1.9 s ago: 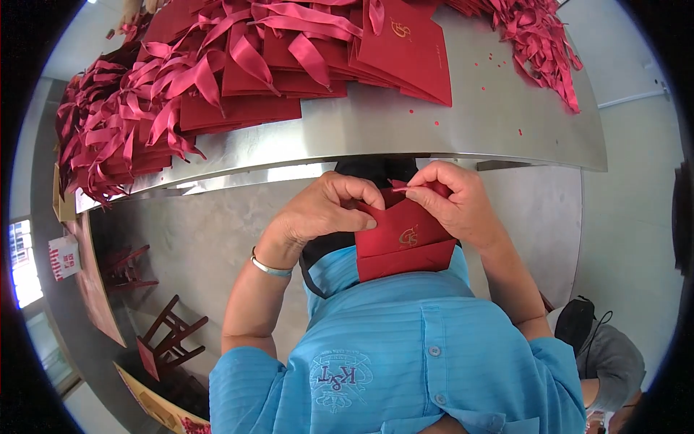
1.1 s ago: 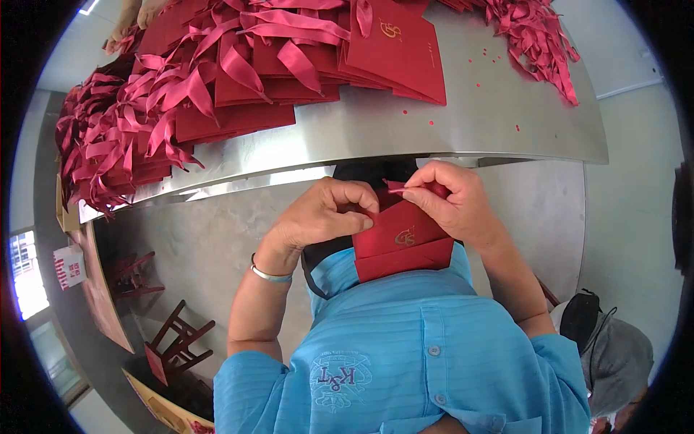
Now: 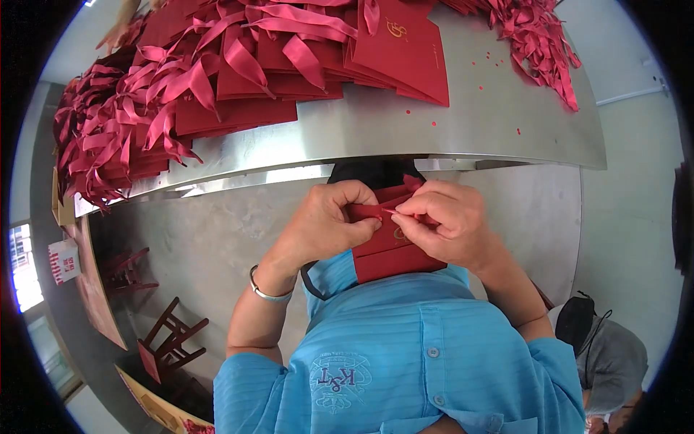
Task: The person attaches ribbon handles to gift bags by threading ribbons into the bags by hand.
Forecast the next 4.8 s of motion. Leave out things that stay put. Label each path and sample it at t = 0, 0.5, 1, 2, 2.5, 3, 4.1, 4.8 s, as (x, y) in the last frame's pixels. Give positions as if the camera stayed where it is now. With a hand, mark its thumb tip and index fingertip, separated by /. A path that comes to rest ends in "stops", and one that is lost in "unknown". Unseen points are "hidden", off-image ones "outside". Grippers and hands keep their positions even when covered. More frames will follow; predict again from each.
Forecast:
red paper gift bag: (390, 241) (382, 239) (364, 250) (371, 240) (378, 249) (408, 245) (417, 249) (415, 252)
pink satin ribbon: (395, 212) (397, 226) (408, 185) (386, 219) (390, 219) (417, 255) (424, 255) (410, 236)
left hand: (376, 225)/(374, 216) (361, 221)/(371, 213) (369, 217)/(372, 212) (358, 217)/(369, 209) (363, 214)/(376, 208) (367, 223)/(381, 213) (374, 246)/(377, 241) (371, 249)/(376, 240)
right hand: (400, 213)/(408, 211) (395, 225)/(403, 229) (386, 226)/(389, 220) (386, 221)/(394, 226) (383, 219)/(391, 218) (400, 199)/(371, 179) (387, 206)/(375, 190) (449, 150)/(450, 140)

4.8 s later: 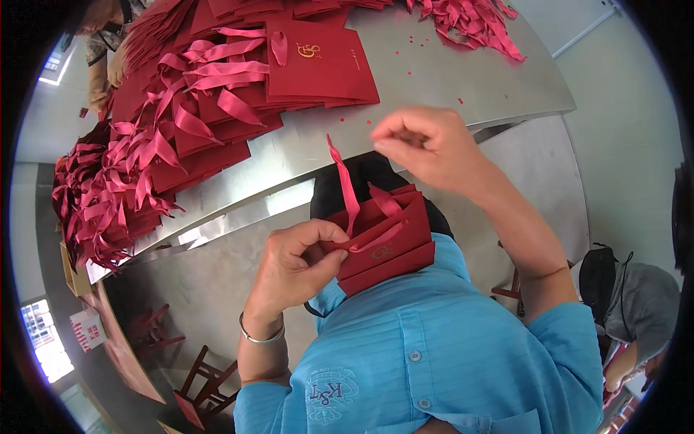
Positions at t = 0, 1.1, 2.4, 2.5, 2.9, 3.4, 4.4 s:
pink satin ribbon: (374, 233) (411, 197) (389, 180) (393, 183) (389, 179) (389, 173) (387, 199)
left hand: (341, 254)/(342, 245) (363, 242)/(360, 235) (346, 224)/(351, 220) (347, 228)/(350, 225) (355, 244)/(349, 229) (355, 234)/(347, 212) (354, 226)/(355, 219)
right hand: (384, 143)/(381, 133) (397, 177)/(401, 166) (405, 195)/(409, 188) (419, 180)/(421, 179) (400, 193)/(402, 184) (381, 238)/(373, 226) (420, 179)/(422, 177)

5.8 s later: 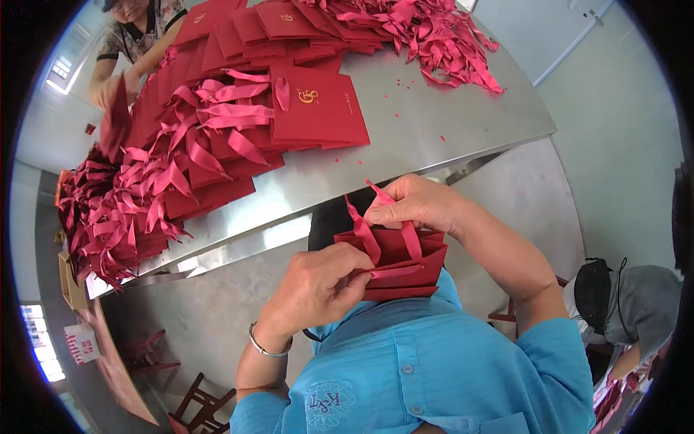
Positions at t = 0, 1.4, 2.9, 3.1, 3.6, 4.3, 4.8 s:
red paper gift bag: (393, 266) (419, 185) (419, 196) (419, 193) (425, 182) stops
pink satin ribbon: (408, 237) (417, 124) (387, 118) (391, 118) (419, 120) (424, 116) (424, 124)
left hand: (359, 273)/(364, 267) (387, 154)/(395, 145) (384, 153)/(385, 131) (385, 153)/(385, 132) (390, 152)/(404, 128) (398, 155)/(409, 132) (391, 154)/(400, 124)
right hand: (368, 217)/(381, 225) (387, 94)/(391, 92) (400, 148)/(404, 141) (400, 149)/(406, 142) (429, 127)/(439, 127) (433, 119)/(445, 121) (446, 202)/(441, 191)

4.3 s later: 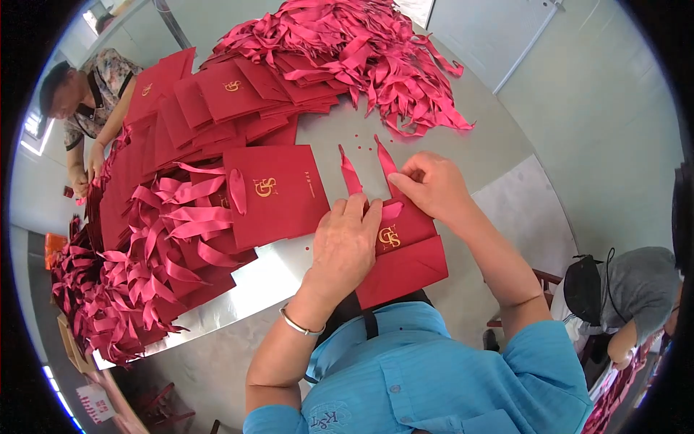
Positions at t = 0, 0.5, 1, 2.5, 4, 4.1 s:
red paper gift bag: (399, 253) (400, 249) (428, 91) (390, 184) (391, 263) (388, 271)
pink satin ribbon: (389, 179) (390, 190) (398, 51) (337, 135) (391, 188) (388, 194)
pink satin ribbon: hidden hidden hidden (410, 27) (407, 153) (405, 159)
left hand: (367, 229)/(375, 204) (360, 227)/(365, 195) (335, 240)/(335, 218) (355, 167)/(345, 153) (368, 220)/(374, 210) (369, 228)/(375, 218)
right hand: (399, 178)/(412, 177) (421, 265)/(416, 250) (470, 167)/(466, 137) outside (408, 200)/(407, 196) (406, 210)/(404, 205)

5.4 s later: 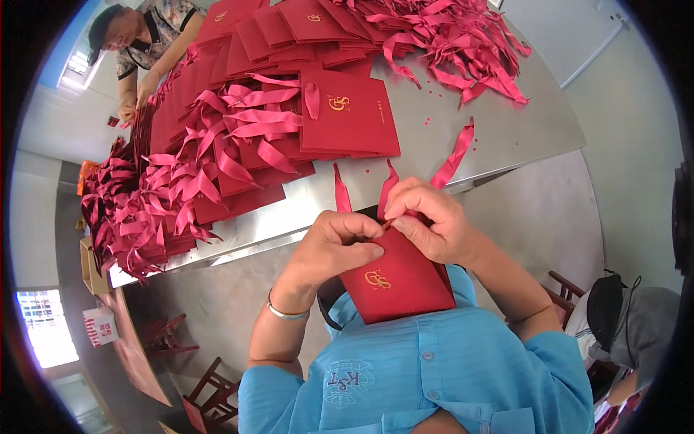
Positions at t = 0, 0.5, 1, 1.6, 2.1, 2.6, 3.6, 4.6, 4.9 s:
pink satin ribbon: (449, 168) (451, 168) (453, 167) (450, 168) (453, 166) (460, 153) (452, 168) stops
left hand: (377, 250)/(384, 241) (387, 244)/(383, 243) (381, 258)/(390, 246) (383, 264)/(389, 250) (390, 249)/(384, 249) (386, 254)/(389, 247) stops

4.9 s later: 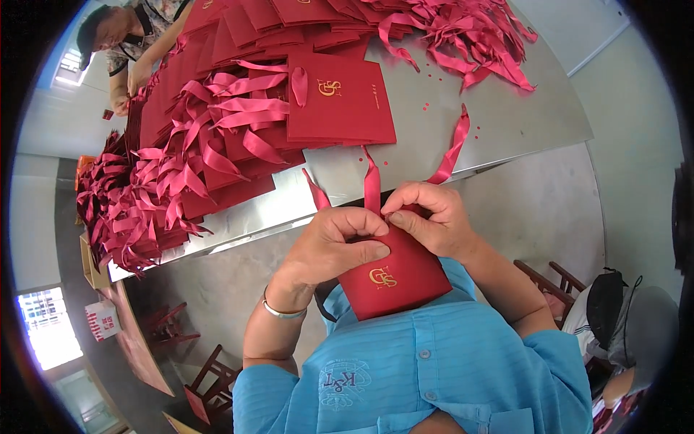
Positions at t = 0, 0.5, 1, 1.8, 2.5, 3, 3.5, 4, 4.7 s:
red paper gift bag: (395, 273) (398, 275) (395, 275) (385, 271) (384, 272) (382, 278) (383, 278) (413, 278) (419, 275)
pink satin ribbon: (372, 189) (376, 191) (376, 191) (364, 185) (361, 185) (366, 185) (368, 185) (350, 192) (363, 189)
pink satin ribbon: (450, 158) (449, 159) (448, 160) (440, 169) (439, 175) (446, 173) (449, 174) (448, 238) (456, 237)
left hand: (383, 252)/(384, 240) (386, 250)/(379, 248) (378, 248)/(381, 242) (377, 238)/(373, 235) (371, 231)/(376, 231) (378, 228)/(384, 227) (379, 226)/(384, 223) (402, 240)/(405, 228) (413, 245)/(407, 236)
right hand: (392, 216)/(388, 210) (399, 218)/(395, 211) (399, 213)/(393, 206) (410, 227)/(404, 224) (406, 236)/(401, 237) (407, 240)/(407, 239) (397, 232)/(399, 225) (419, 216)/(404, 213) (417, 233)/(402, 221)

